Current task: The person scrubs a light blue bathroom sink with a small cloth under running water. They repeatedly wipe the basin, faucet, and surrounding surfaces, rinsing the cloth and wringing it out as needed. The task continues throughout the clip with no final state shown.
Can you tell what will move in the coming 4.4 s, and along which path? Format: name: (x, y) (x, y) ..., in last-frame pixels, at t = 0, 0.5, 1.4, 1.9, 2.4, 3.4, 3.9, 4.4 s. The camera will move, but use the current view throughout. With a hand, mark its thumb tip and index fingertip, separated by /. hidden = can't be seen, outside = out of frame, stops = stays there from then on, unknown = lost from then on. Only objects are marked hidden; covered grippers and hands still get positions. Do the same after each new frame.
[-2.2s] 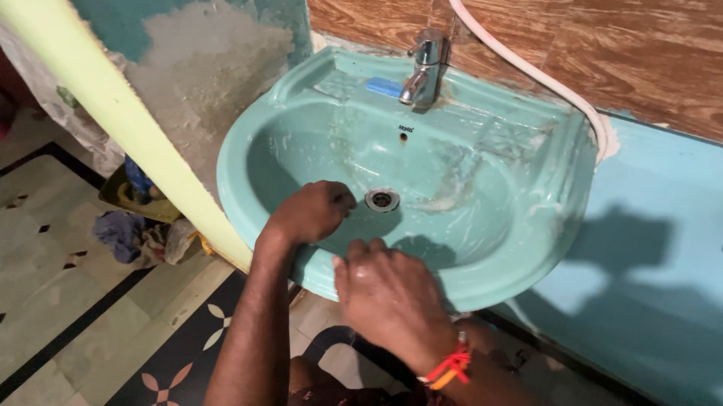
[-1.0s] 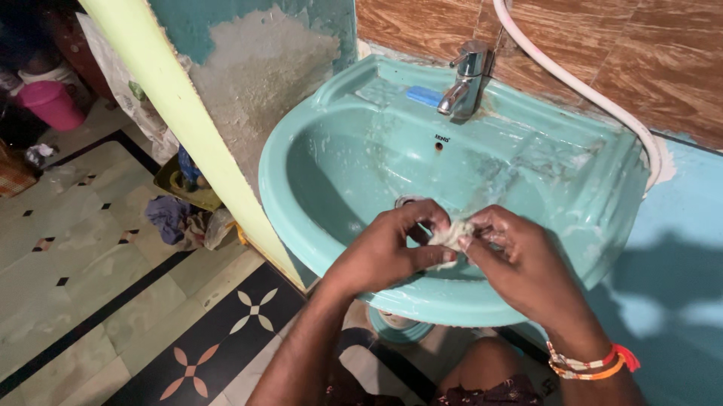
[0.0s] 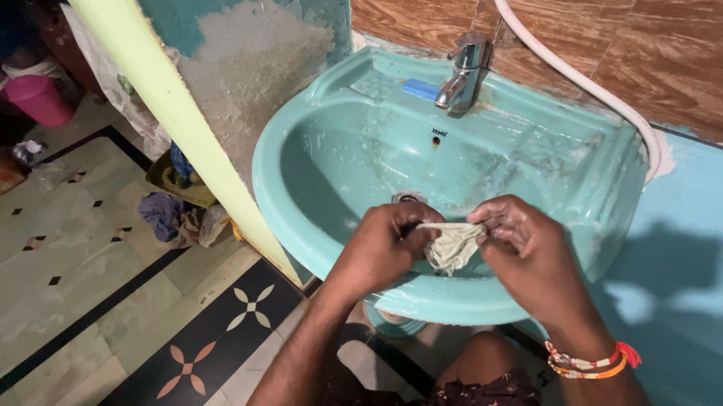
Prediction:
small off-white cloth: (452, 246) (451, 237) (452, 233) (446, 297) (491, 268) (256, 132) (261, 143) (323, 95)
left hand: (433, 235)/(438, 229) (439, 220)/(441, 219) (444, 204)/(440, 199) (419, 308)/(408, 293) (472, 282)/(455, 280) (290, 154)/(288, 120) (296, 168)/(295, 139) (313, 115)/(322, 84)
right hand: (482, 242)/(472, 221) (474, 240)/(465, 212) (463, 250)/(458, 227) (491, 265)/(458, 268) (504, 226)/(489, 222) (508, 239)/(497, 233) (485, 247)/(481, 238) (484, 249)/(481, 232)

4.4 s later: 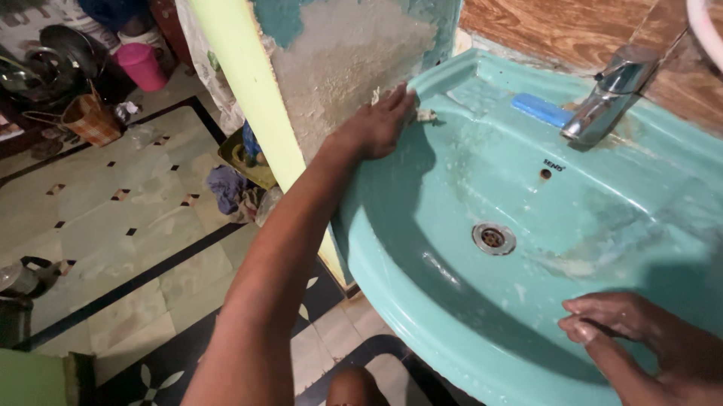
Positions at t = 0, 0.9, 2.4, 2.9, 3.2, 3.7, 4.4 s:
small off-white cloth: (409, 111) (411, 147) (484, 331) (506, 339) (517, 343) (563, 352) (644, 368)
left hand: (394, 130)/(410, 98) (394, 167)/(409, 148) (459, 247)/(458, 244) (393, 202)/(407, 174) (400, 212)/(417, 192) (409, 222)/(423, 207) (417, 246)/(426, 229)
right hand: (581, 331)/(578, 307) (562, 334)/(563, 317) (523, 335)/(509, 319) (389, 262)/(395, 285) (521, 363)/(516, 349) (441, 350)/(456, 349) (660, 383)/(638, 360)

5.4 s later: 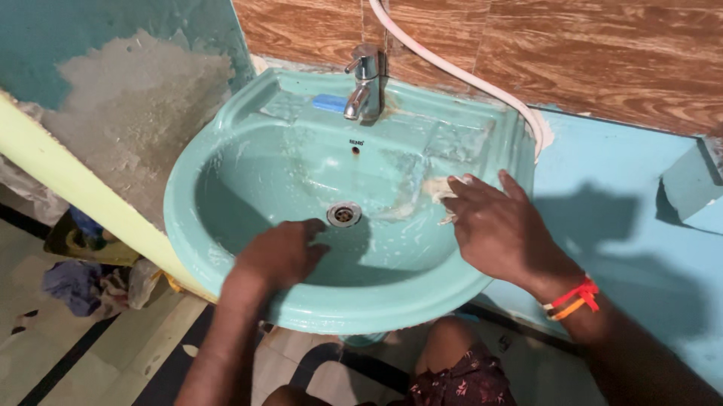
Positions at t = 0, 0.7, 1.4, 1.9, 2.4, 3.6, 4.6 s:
small off-white cloth: (442, 193) (456, 140) (529, 137) (510, 122) (481, 184) (450, 135) hidden
left hand: (324, 251)/(323, 230) (354, 263)/(351, 247) (355, 262)/(350, 245) (355, 260)/(349, 244) (354, 262)/(351, 245) (356, 257)/(352, 244) (349, 258)/(343, 252)
right hand: (461, 214)/(450, 187) (481, 168)/(448, 150) (514, 165)/(522, 136) (502, 161)/(505, 128) (499, 200)/(478, 190) (451, 173)/(448, 149) (445, 196)/(440, 156)

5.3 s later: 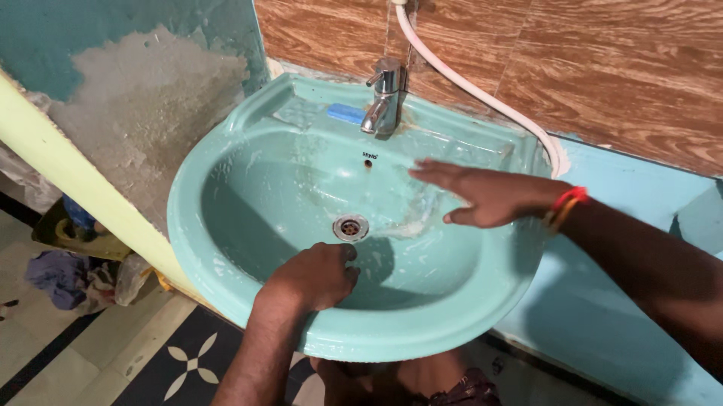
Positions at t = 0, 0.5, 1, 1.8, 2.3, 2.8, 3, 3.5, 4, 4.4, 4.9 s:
small off-white cloth: hidden (438, 194) (411, 213) (409, 203) (412, 212) (415, 222) (415, 222) (436, 199) (461, 176) (453, 174) (447, 178)
left hand: (355, 273)/(348, 267) (358, 272)/(353, 265) (356, 272)/(352, 267) (352, 275)/(349, 268) (351, 271)/(348, 264) (361, 291)/(355, 278) (397, 275)/(369, 271) (437, 208)/(429, 199) (442, 195)/(458, 183) (426, 201)/(442, 184) (430, 218)/(442, 203)
right hand: (448, 216)/(414, 170) (452, 205)/(441, 195) (425, 207)/(419, 202) (420, 209)/(414, 198) (421, 207)/(423, 204) (449, 168)/(430, 164) (468, 160)/(445, 144) (468, 145)/(457, 143) (469, 146)/(458, 144) stops

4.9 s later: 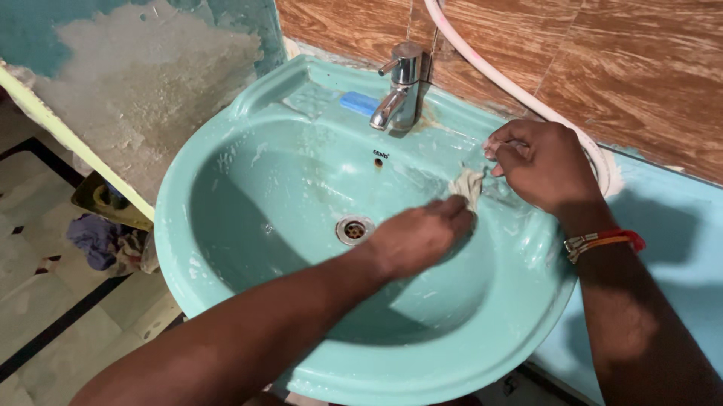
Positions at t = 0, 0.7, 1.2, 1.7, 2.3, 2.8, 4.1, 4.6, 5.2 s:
small off-white cloth: (467, 186) (408, 131) (437, 156) (450, 185) (435, 138) (472, 158) (478, 127) (437, 109) (419, 99)
left hand: (443, 229)/(459, 213) (392, 174)/(397, 146) (414, 209)/(437, 156) (410, 204)/(441, 161) (359, 232)/(365, 228) (369, 240)/(369, 241) (383, 250)/(376, 246) (380, 248)/(384, 241) (375, 244)/(382, 234)
right hand: (501, 148)/(490, 149) (502, 150)/(489, 151) (496, 154)/(486, 152) (459, 202)/(446, 172) (436, 205)/(440, 143) (447, 206)/(472, 154) (501, 144)/(484, 116) (486, 143)/(456, 101) (446, 131)/(426, 95)

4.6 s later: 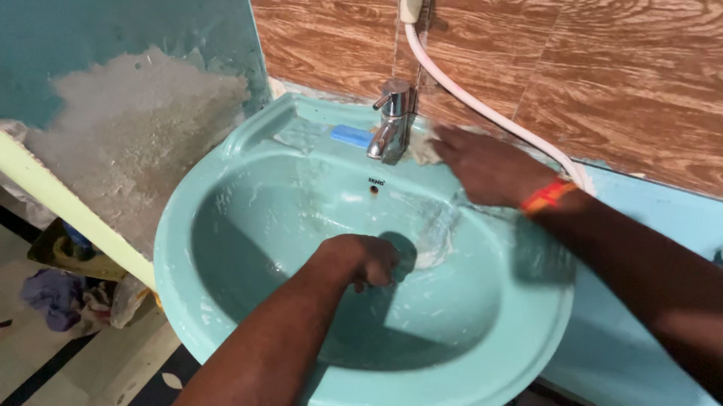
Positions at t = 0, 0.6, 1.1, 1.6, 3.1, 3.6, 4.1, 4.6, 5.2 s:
small off-white cloth: (424, 147) (406, 139) (443, 151) (515, 159) (489, 224) (489, 230) (489, 248) hidden hidden
left hand: (383, 280)/(384, 273) (378, 277)/(382, 266) (387, 278)/(387, 268) (371, 268)/(370, 267) (396, 244)/(416, 225) (392, 246)/(407, 234) (396, 242)/(400, 225) (365, 325)/(365, 300) (348, 330)/(353, 310)
right hand: (470, 173)/(439, 138) (433, 165)/(411, 135) (449, 192)/(451, 147) (471, 198)/(518, 155) (513, 257)/(480, 228) (513, 229)/(486, 220) (503, 268)/(482, 259) (496, 288)/(481, 290) (422, 359)/(418, 355)

